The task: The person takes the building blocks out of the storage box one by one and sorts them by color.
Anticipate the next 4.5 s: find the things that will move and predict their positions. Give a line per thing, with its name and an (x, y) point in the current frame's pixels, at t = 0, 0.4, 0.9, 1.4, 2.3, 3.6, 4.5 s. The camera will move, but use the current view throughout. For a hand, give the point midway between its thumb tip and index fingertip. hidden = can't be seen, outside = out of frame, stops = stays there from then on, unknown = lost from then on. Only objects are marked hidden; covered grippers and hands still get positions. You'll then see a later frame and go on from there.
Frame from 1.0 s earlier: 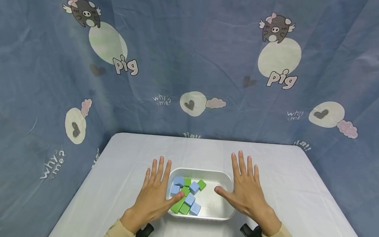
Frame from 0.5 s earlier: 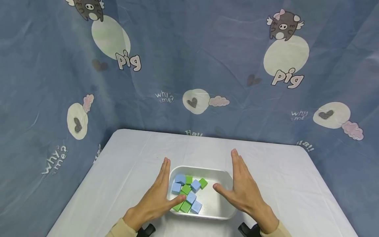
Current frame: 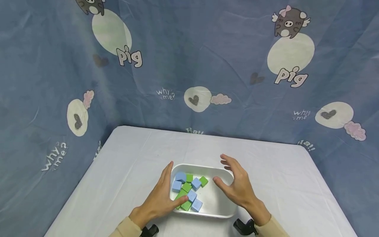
light blue cube block: (196, 184) (196, 184) (196, 184) (196, 184) (196, 184) (196, 183) (210, 167)
right hand: (212, 165) (208, 166) (199, 171) (197, 174) (187, 176) (188, 185) (202, 168)

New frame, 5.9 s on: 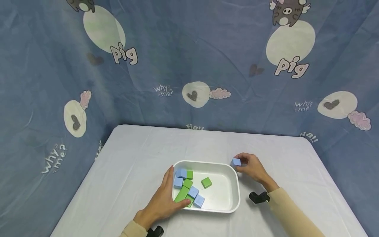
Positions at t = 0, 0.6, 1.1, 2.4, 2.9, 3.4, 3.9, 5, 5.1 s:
right hand: (228, 163) (226, 165) (231, 160) (205, 151) (193, 154) (183, 165) (177, 169) (174, 175) (173, 176)

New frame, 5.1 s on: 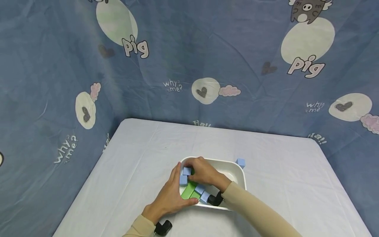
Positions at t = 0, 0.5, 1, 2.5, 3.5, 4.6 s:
light blue cube block: (187, 171) (187, 170) (194, 162) (241, 150) (256, 160) (252, 164)
right hand: (181, 172) (179, 170) (186, 163) (232, 150) (247, 160) (244, 164)

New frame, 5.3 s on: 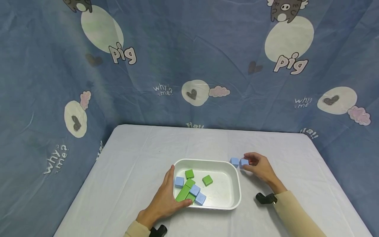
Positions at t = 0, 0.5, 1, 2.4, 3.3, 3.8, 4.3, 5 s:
right hand: (237, 160) (240, 155) (232, 153) (193, 161) (186, 171) (184, 181) (187, 188) (190, 188)

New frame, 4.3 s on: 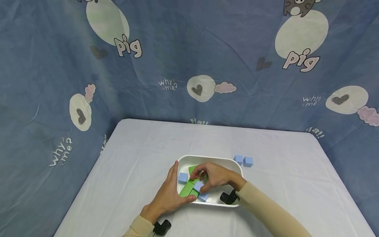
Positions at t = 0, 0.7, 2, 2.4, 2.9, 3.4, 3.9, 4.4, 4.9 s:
light blue cube block: (198, 186) (198, 186) (209, 168) (225, 155) (244, 147) (261, 148) (265, 154) (260, 161) (260, 164)
right hand: (191, 184) (194, 185) (205, 167) (219, 155) (238, 148) (254, 147) (258, 154) (254, 160) (253, 163)

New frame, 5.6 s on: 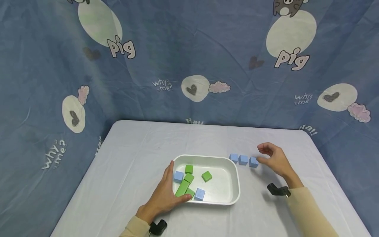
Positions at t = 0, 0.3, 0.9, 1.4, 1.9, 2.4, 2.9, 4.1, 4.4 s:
right hand: (250, 152) (247, 148) (237, 145) (220, 147) (205, 155) (195, 166) (191, 176) (196, 195) (198, 195)

